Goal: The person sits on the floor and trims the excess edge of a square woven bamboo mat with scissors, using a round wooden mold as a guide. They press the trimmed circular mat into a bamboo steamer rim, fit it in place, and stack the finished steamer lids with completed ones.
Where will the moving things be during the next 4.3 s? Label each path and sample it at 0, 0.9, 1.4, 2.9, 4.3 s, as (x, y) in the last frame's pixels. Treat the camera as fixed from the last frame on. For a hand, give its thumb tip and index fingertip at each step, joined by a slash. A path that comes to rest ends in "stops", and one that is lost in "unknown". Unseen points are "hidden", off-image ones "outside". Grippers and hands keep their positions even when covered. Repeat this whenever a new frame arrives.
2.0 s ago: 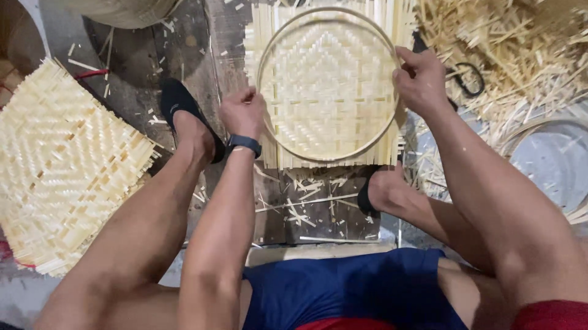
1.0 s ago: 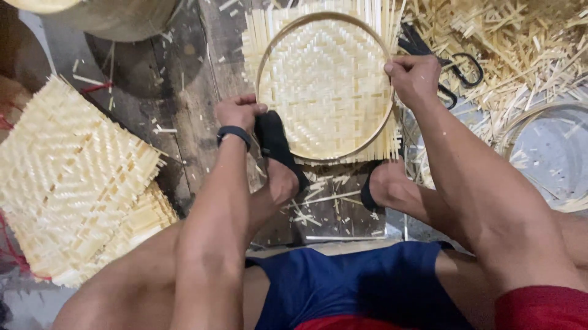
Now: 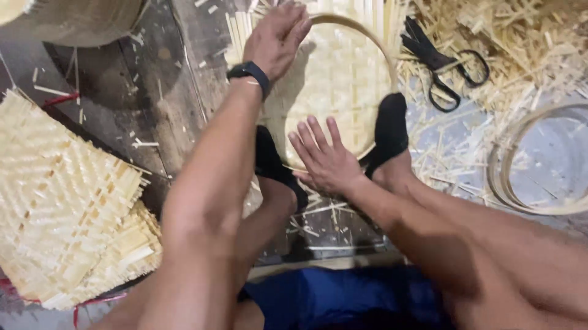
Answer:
woven bamboo mat: (322, 92) (321, 100) (311, 101) (311, 101) (307, 96)
bamboo rim hoop: (326, 93) (320, 106) (309, 102) (309, 102) (306, 97)
black scissors: (439, 62) (439, 62) (439, 62) (419, 62) (368, 58)
left hand: (307, 23)/(301, 7) (301, 25)/(291, 41) (229, 58)/(221, 52) (281, 78)/(235, 69) (344, 119)/(339, 58)
right hand: (296, 174)/(293, 131) (363, 2)/(364, 10) (443, 2)/(453, 26) (431, 80)/(451, 62) (384, 79)/(410, 64)

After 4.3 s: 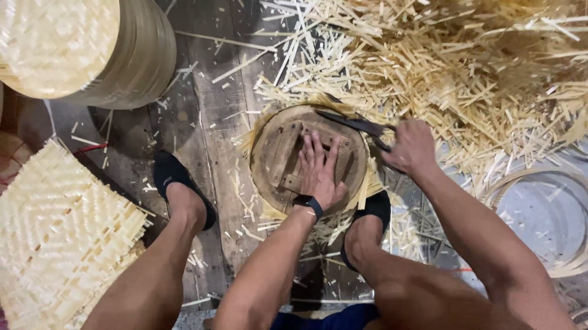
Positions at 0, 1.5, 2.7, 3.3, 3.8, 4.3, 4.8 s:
woven bamboo mat: (309, 161) (309, 164) (307, 165) (309, 163) (311, 170) (306, 173) (307, 172)
bamboo rim hoop: (309, 161) (310, 165) (309, 167) (310, 164) (311, 171) stops
round wooden mold: (309, 160) (310, 165) (309, 167) (310, 164) (311, 171) (306, 175) (307, 172)
black scissors: (369, 128) (366, 129) (392, 133) (390, 134) (390, 142) (390, 145) (386, 142)
left hand: (341, 184)/(335, 135) (344, 203)/(329, 158) (308, 203)/(326, 175) (335, 199)/(332, 149) (317, 213)/(343, 171) (339, 198)/(318, 163) (330, 207)/(321, 167)
right hand: (381, 149)/(405, 138) (378, 150)/(399, 134) (406, 151)/(420, 146) (406, 145)/(417, 141) (403, 152)/(416, 145) (402, 157)/(423, 151) (403, 160)/(415, 148)

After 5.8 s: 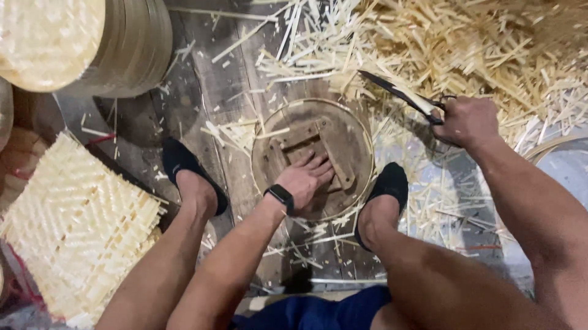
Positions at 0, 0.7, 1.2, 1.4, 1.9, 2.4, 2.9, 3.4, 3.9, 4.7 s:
woven bamboo mat: (313, 159) (314, 161) (327, 162) (325, 162) (312, 156) (317, 142) (314, 138) (302, 100) (285, 116) (258, 45)
bamboo rim hoop: (313, 159) (314, 161) (327, 162) (325, 162) (312, 156) (317, 142) (314, 138) (302, 101) (285, 116) (257, 46)
round wooden mold: (313, 159) (314, 161) (327, 163) (325, 162) (312, 157) (317, 142) (314, 138) (370, 150) (344, 171) (280, 150)
black scissors: (421, 105) (437, 93) (443, 104) stops
left hand: (313, 194)/(332, 169) (329, 169)/(322, 167) (338, 111)/(322, 110) (338, 109)/(326, 107) (259, 139)/(257, 139) (288, 196)/(280, 192) (282, 179)/(280, 179) (280, 153)/(256, 126) (206, 89)/(213, 99) (240, 137)/(245, 117)
right hand: (428, 124)/(446, 124) (436, 120)/(461, 113) (374, 148)/(377, 152) (374, 146)/(379, 150) (370, 158)/(372, 162) (375, 151)/(379, 148) (345, 137)/(355, 117) (439, 116)/(400, 105) (384, 139)/(351, 150) (386, 155)/(373, 166)

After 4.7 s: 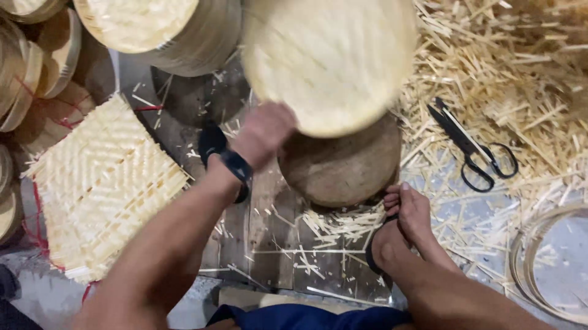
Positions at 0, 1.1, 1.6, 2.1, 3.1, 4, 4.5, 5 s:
woven bamboo mat: (329, 53) (120, 58) stops
bamboo rim hoop: (329, 53) (137, 43) stops
woven bamboo mat: (106, 183) (102, 188) (58, 137) (331, 137) (358, 148) (327, 145) (316, 137) (315, 135)
left hand: (279, 132)/(290, 115) (163, 200)/(143, 176) (47, 142)/(55, 155) (330, 218)/(338, 204) (309, 174)/(308, 173) (278, 155)/(261, 162) (269, 148)/(254, 144) (271, 149)/(248, 141)
right hand: (405, 183)/(389, 192) (401, 185)/(391, 195) (401, 180)/(391, 191) (406, 165)/(400, 158) (336, 186)/(336, 156) (495, 194)/(533, 185) (516, 281)/(520, 278) outside

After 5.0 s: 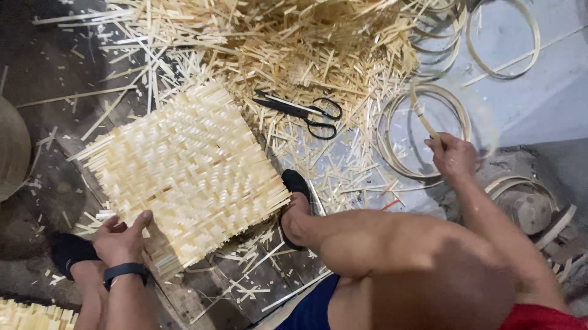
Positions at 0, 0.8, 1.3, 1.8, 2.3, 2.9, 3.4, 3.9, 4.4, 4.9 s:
woven bamboo mat: (184, 174) (196, 171) (196, 171) (196, 171) (196, 171) (196, 171) (202, 165) (200, 174) (209, 177) (207, 177)
bamboo rim hoop: (452, 124) (147, 156) (164, 160) (187, 172) (195, 172) (201, 171) (203, 164) (196, 175) (209, 178) (207, 178)
left hand: (146, 214)/(117, 223) (60, 186)/(90, 185) (82, 193)/(103, 204) (136, 209)/(125, 206) (145, 207)/(139, 210) (150, 209)/(144, 210) (156, 124)/(150, 114) (159, 122)/(163, 129) (167, 129)/(169, 145) (137, 153)/(147, 169)
right hand: (427, 141)/(431, 140) (229, 41)/(220, 73) (233, 75)/(230, 101) (241, 134)/(239, 122) (244, 134)/(247, 128) (248, 135)/(251, 129) (211, 237)/(187, 215) (166, 121)/(167, 119) (207, 117)/(222, 128) (208, 110)/(226, 132)

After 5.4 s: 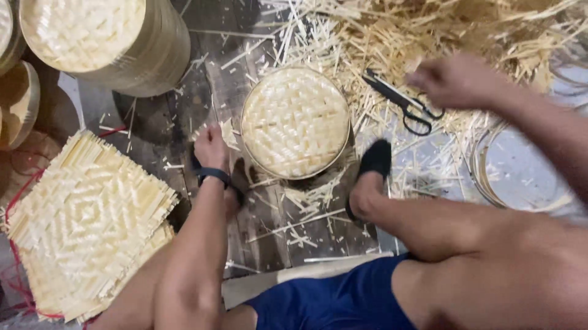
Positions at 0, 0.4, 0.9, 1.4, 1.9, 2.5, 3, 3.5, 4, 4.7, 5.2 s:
round wooden mold: hidden hidden (310, 142) (306, 152) (307, 144) (306, 149) (305, 153) (307, 150) (303, 151) (306, 157) (302, 154)
black scissors: (404, 103) (404, 103) (404, 103) (398, 139) (368, 132) (368, 122) (381, 123) (367, 121) (367, 121) (352, 120) (346, 119)
woven bamboo mat: (296, 122) (294, 155) (308, 144) (307, 153) (308, 148) (305, 153) (305, 157) (304, 154) (300, 154) (303, 159) (299, 155)
bamboo rim hoop: (296, 123) (294, 155) (308, 144) (305, 155) (306, 147) (305, 152) (305, 155) (305, 152) (302, 154) (305, 159) (301, 157)
left hand: (215, 123)/(216, 128) (230, 149)/(247, 146) (232, 136)/(250, 135) (341, 146)/(304, 121) (336, 153)/(316, 121) (332, 172)/(326, 132) (315, 188)/(331, 152) (334, 169)/(304, 139) (331, 182)/(312, 144) (317, 198)/(319, 160) (337, 156)/(302, 128)
right hand: (409, 80)/(420, 83) (350, 126)/(339, 138) (380, 121)/(361, 126) (414, 157)/(418, 144) (372, 150)/(391, 140) (386, 134)/(399, 128) (390, 137)/(406, 129) (384, 135)/(393, 129) (385, 127)/(394, 127) (363, 134)/(378, 123) (355, 136)/(376, 117)

